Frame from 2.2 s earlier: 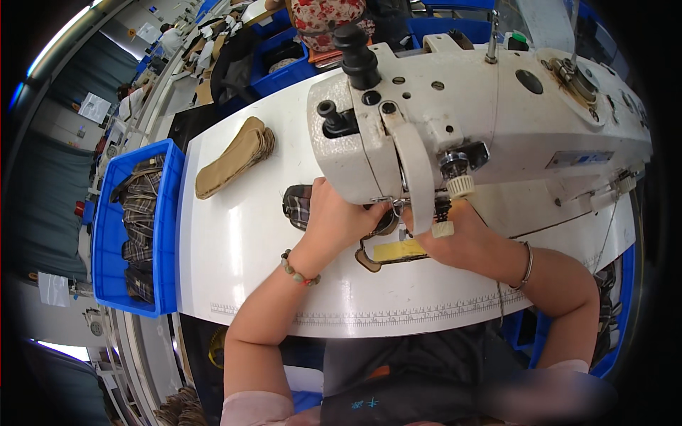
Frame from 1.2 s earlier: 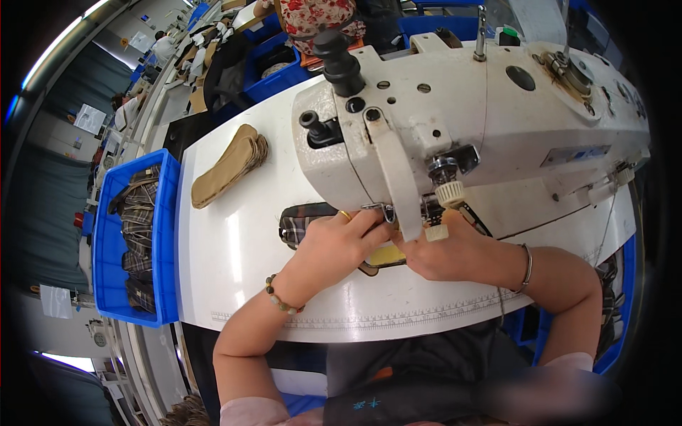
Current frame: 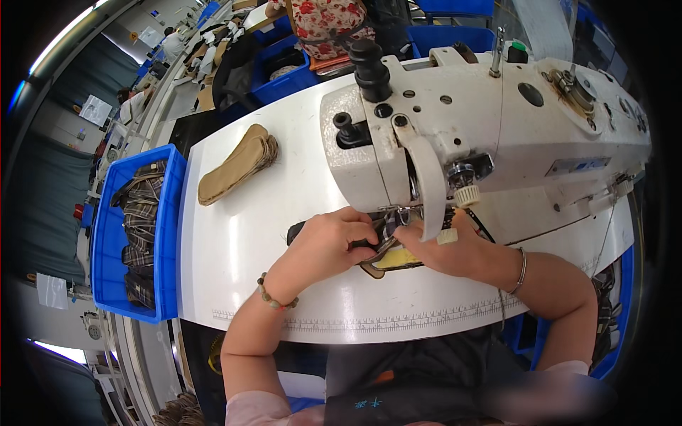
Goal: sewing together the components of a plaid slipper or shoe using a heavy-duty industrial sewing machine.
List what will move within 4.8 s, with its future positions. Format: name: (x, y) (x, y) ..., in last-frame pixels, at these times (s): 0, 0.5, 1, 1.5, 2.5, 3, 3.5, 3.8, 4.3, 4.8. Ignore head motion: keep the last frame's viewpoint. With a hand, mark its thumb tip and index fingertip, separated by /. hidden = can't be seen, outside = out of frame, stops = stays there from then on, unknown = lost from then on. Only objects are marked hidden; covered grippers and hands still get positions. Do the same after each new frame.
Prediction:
left hand: (367, 257)/(371, 244) (357, 218)/(370, 206) (378, 237)/(384, 223) (386, 238)/(395, 229) (379, 242)/(399, 229) (375, 239)/(389, 225) (378, 239)/(387, 230) (366, 245)/(376, 236) (374, 238)/(388, 228) (372, 241)/(394, 228)
right hand: (410, 237)/(412, 235) (403, 241)/(402, 228) (412, 230)/(406, 224) (418, 249)/(405, 233) (416, 260)/(409, 245) (416, 250)/(415, 243) (412, 256)/(416, 254) (413, 255)/(417, 254) (417, 256)/(419, 252) (418, 255)/(412, 245)

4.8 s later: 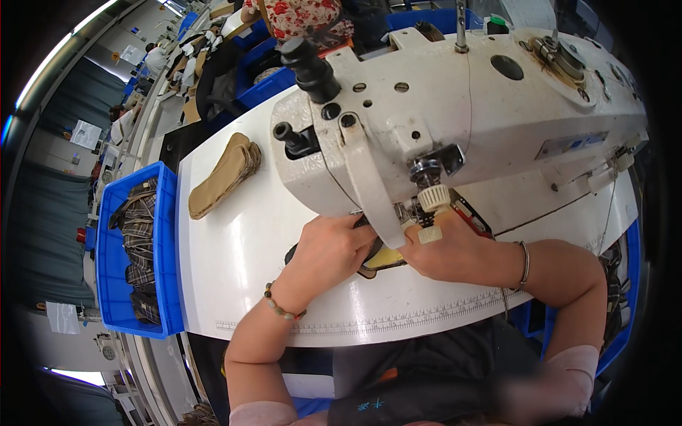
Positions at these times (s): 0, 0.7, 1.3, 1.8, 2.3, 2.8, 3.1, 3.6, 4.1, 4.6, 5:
plaid slipper piece with tan sole: (341, 245) (364, 270) (363, 270) (362, 270) (365, 268) (375, 273) (385, 274) (374, 270) (372, 267) stops
left hand: (362, 240)/(383, 224) (376, 247)/(379, 225) (356, 243)/(375, 224) (368, 238)/(378, 222) (370, 238)/(377, 219) (374, 246)/(384, 224) (377, 241)/(383, 222) (369, 258)/(353, 260) (381, 306)/(360, 302) (376, 266)/(381, 254) (372, 260)/(386, 245)
right hand: (411, 249)/(404, 240) (410, 241)/(410, 236) (406, 249)/(407, 244) (409, 255)/(402, 248) (404, 249)/(404, 245) (425, 244)/(409, 241) (413, 250)/(415, 248) (406, 275)/(404, 269) (409, 315)/(412, 306) (410, 267)/(415, 266) (410, 287)/(417, 281)

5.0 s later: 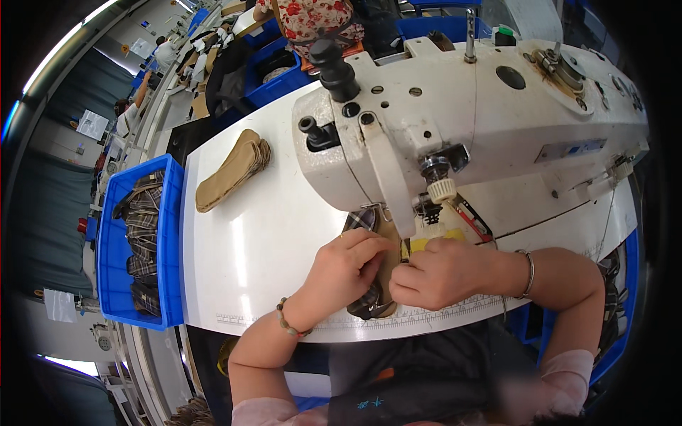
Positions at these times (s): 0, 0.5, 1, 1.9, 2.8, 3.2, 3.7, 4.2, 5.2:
plaid slipper piece with tan sole: (375, 263) (374, 259) (375, 257) (376, 239) (371, 221) (368, 215) (361, 222) (361, 224) (368, 227)
left hand: (378, 258)/(391, 243) (381, 267)/(397, 246) (376, 274)/(395, 251) (386, 255)/(399, 236) (384, 238)/(396, 220) (382, 249)/(391, 230) (374, 263)/(391, 241) (376, 259)/(389, 250) (388, 231)/(392, 223)
right hand: (413, 286)/(421, 280) (405, 285)/(412, 283) (413, 297)/(414, 286) (416, 281)/(415, 265) (416, 264)/(421, 258) (416, 263)/(418, 258) (415, 277)/(414, 262) (416, 282)/(410, 268) (417, 257)/(405, 238)

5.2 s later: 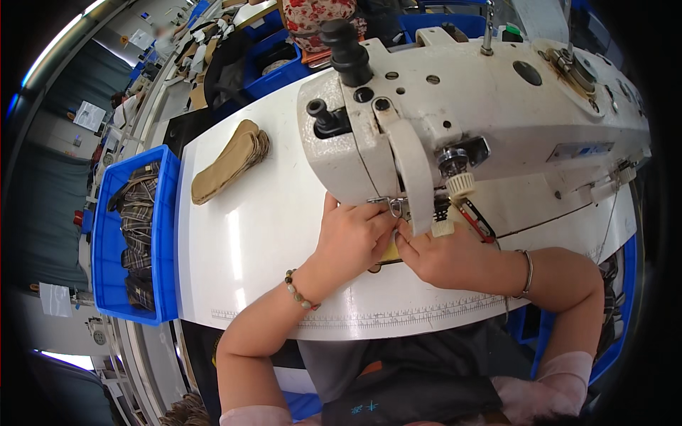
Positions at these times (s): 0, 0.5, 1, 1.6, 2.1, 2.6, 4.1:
plaid slipper piece with tan sole: (368, 222) (371, 224) (375, 218) (375, 223) (374, 219) (359, 206) (345, 188)
left hand: (388, 227)/(392, 218) (356, 228)/(378, 212) (374, 219)/(388, 206) (375, 219)/(386, 208) (390, 211)/(388, 205) (393, 212)/(389, 204) (388, 225)/(387, 213)
right hand: (417, 254)/(405, 235) (419, 254)/(398, 229) (413, 254)/(396, 232) (416, 253)/(395, 230) (415, 256)/(396, 232) (408, 222)/(401, 212) (399, 212)/(394, 206)

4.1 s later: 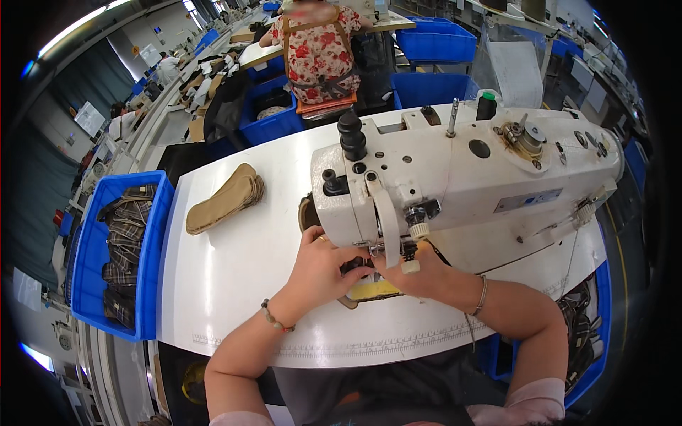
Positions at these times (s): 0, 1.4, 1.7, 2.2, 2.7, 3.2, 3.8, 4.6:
plaid slipper piece with tan sole: (330, 234) (351, 271) (352, 272) (348, 275) (310, 250) (306, 250) (312, 248) (321, 245)
left hand: (366, 268)/(366, 258) (357, 267)/(359, 259) (359, 266)/(357, 260) (346, 269)/(366, 261) (341, 273)/(358, 264) (349, 264)/(352, 264) (344, 275)/(351, 262) (349, 271)/(357, 259)
right hand: (376, 257)/(372, 252) (394, 289)/(379, 271) (394, 287)/(382, 277) (389, 284)/(386, 278) (392, 282)/(388, 275) (396, 283)/(401, 282) (398, 282)/(403, 279) (380, 272)/(399, 268)

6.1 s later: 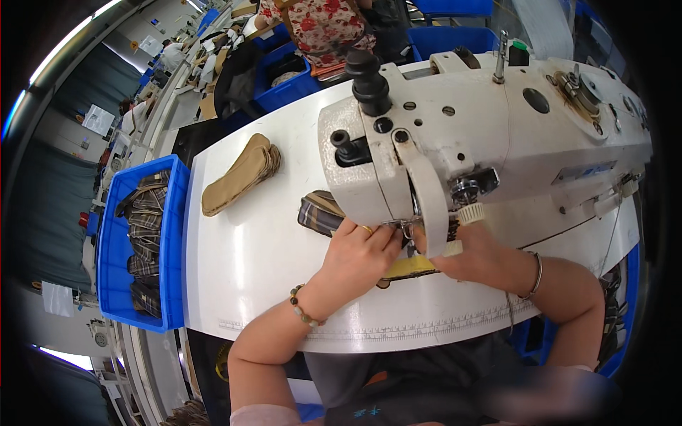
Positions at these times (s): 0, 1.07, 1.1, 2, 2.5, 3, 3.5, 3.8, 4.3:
plaid slipper piece with tan sole: (343, 224) (336, 225) (336, 225) (337, 233) (334, 232) (337, 234) (338, 239) (337, 236) (329, 231)
left hand: (385, 248)/(397, 233) (377, 240)/(388, 227) (376, 240)/(387, 227) (374, 246)/(386, 232) (376, 235)/(379, 231) (385, 240)/(379, 234) (382, 244)/(394, 232) (384, 245)/(393, 233) (383, 225)/(388, 207)
right hand: (424, 246)/(422, 239) (427, 244)/(437, 245) (427, 245)/(436, 245) (428, 253)/(431, 246) (429, 250)/(433, 245) (412, 253)/(424, 251) (426, 259)/(433, 256) (429, 256)/(432, 255) (431, 254)/(434, 253)

